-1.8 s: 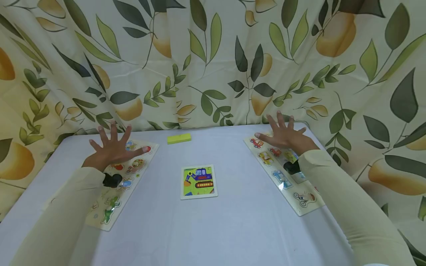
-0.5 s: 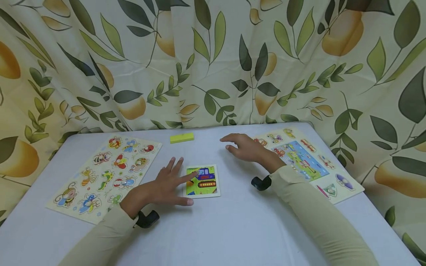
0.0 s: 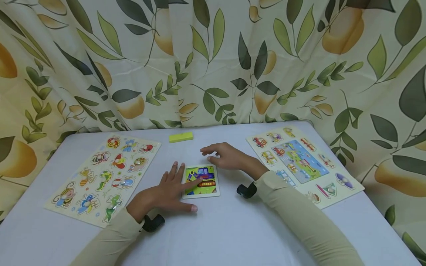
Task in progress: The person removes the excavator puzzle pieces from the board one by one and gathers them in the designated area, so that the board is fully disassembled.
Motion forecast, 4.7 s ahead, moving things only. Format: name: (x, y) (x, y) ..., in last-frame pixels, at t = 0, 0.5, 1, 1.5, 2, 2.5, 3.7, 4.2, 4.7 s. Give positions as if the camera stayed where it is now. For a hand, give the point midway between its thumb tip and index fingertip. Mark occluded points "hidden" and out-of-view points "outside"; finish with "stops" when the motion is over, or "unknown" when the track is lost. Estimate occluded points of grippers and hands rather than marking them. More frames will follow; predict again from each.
right hand: (211, 155) (202, 164) (198, 167) stops

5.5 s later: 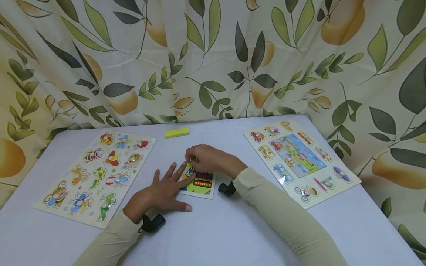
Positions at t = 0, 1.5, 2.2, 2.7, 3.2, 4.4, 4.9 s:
green corner puzzle piece with excavator arm: (191, 166) (211, 155) (218, 161) stops
right hand: (197, 164) (218, 149) (224, 157) (218, 152) (205, 157) (195, 167) (195, 167)

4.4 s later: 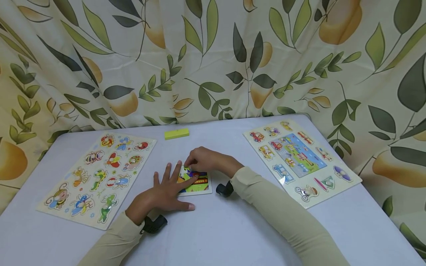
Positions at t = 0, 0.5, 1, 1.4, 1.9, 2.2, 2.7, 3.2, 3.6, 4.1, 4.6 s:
green puzzle piece with cab window: (192, 169) (190, 169) (190, 168) (190, 167) (191, 166) (192, 165) (200, 160) (216, 156) (226, 158) (229, 161) (230, 160)
right hand: (195, 168) (195, 167) (195, 166) (195, 166) (197, 166) (198, 163) (206, 156) (223, 154) (232, 155) (235, 157) (236, 156)

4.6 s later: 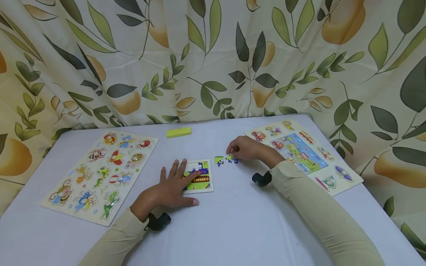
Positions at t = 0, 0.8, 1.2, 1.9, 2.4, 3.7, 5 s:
green and blue corner puzzle piece: (205, 165) (205, 165) (205, 166) (204, 167) (204, 167) (211, 161) (242, 159)
left hand: (207, 186) (215, 190) (215, 190) unknown
right hand: (237, 155) (213, 161) (209, 164) (209, 166) (208, 164) (218, 158) (249, 154)

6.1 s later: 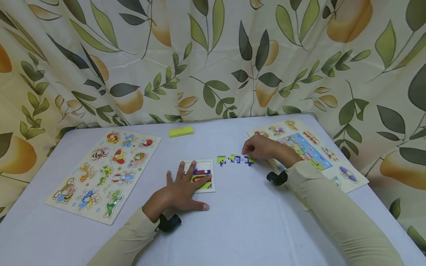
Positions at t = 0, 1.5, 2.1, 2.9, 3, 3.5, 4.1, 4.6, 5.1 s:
green puzzle piece with orange bucket: hidden (186, 176) (186, 176) (186, 176) (186, 176) (185, 175) (186, 175) (192, 169) (203, 166)
left hand: (217, 190) (204, 191) unknown
right hand: (253, 155) (212, 155) (193, 164) (187, 168) (187, 168) (189, 168) (189, 171) (196, 163) (209, 160)

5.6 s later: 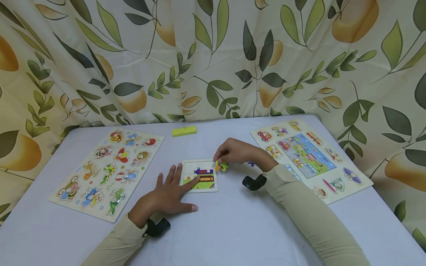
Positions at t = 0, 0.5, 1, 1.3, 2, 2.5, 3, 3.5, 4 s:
right hand: (224, 161) (229, 166) (229, 166) (228, 163) (221, 158) (214, 160) (207, 163) stops

